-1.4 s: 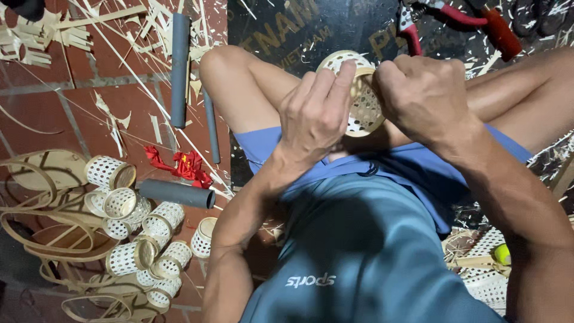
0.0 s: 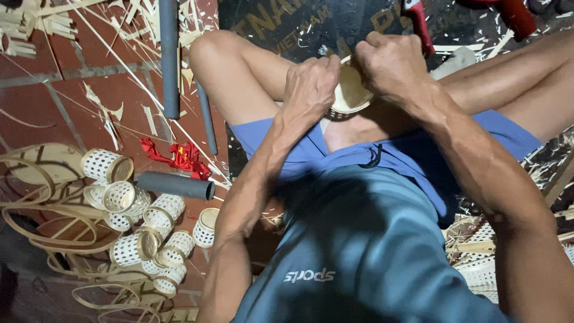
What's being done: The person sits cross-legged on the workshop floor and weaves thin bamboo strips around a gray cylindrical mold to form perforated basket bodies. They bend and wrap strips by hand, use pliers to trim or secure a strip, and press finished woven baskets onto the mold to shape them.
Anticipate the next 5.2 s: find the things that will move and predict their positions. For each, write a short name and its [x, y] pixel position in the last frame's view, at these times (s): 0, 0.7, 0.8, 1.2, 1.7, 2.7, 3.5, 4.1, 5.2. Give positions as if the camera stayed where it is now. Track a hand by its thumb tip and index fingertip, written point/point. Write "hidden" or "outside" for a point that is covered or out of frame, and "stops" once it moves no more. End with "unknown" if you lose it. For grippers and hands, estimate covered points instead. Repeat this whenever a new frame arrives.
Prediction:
small woven bamboo basket: [350, 87] [353, 85] [355, 86] [360, 74] [357, 82] [359, 74] [362, 81] stops
left hand: [333, 73]/[331, 68] [328, 68]/[339, 61] [327, 69]/[338, 63] [336, 87]/[339, 68] [338, 97]/[339, 79] [355, 60]/[346, 53] [346, 72]/[345, 69] [345, 67]/[345, 66] [369, 63]/[353, 63]
right hand: [361, 68]/[368, 60] [375, 52]/[374, 60] [376, 56]/[375, 59] [388, 76]/[386, 64] [383, 80]/[381, 71] [382, 66]/[382, 57] [370, 66]/[381, 66] [370, 63]/[381, 64] [383, 81]/[383, 69]

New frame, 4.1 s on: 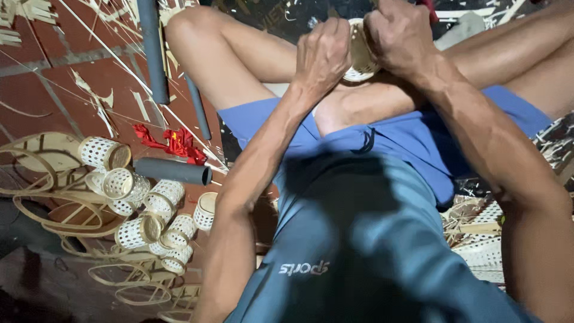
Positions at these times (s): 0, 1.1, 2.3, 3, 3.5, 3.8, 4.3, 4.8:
small woven bamboo basket: [359, 52] [361, 53] [360, 34] [364, 28] [362, 29] [367, 29] [366, 35] [364, 41]
left hand: [340, 39]/[339, 38] [365, 33]/[348, 34] [338, 50]/[333, 27] [346, 52]/[335, 23] [342, 38]/[340, 12] [347, 21]/outside [342, 42]/[345, 27] [344, 33]/outside
right hand: [367, 33]/[380, 33] [381, 53]/[381, 39] [379, 39]/[391, 37] [379, 42]/[393, 38] [383, 21]/[396, 3] [385, 6]/outside [367, 23]/[381, 10] outside/[443, 14]

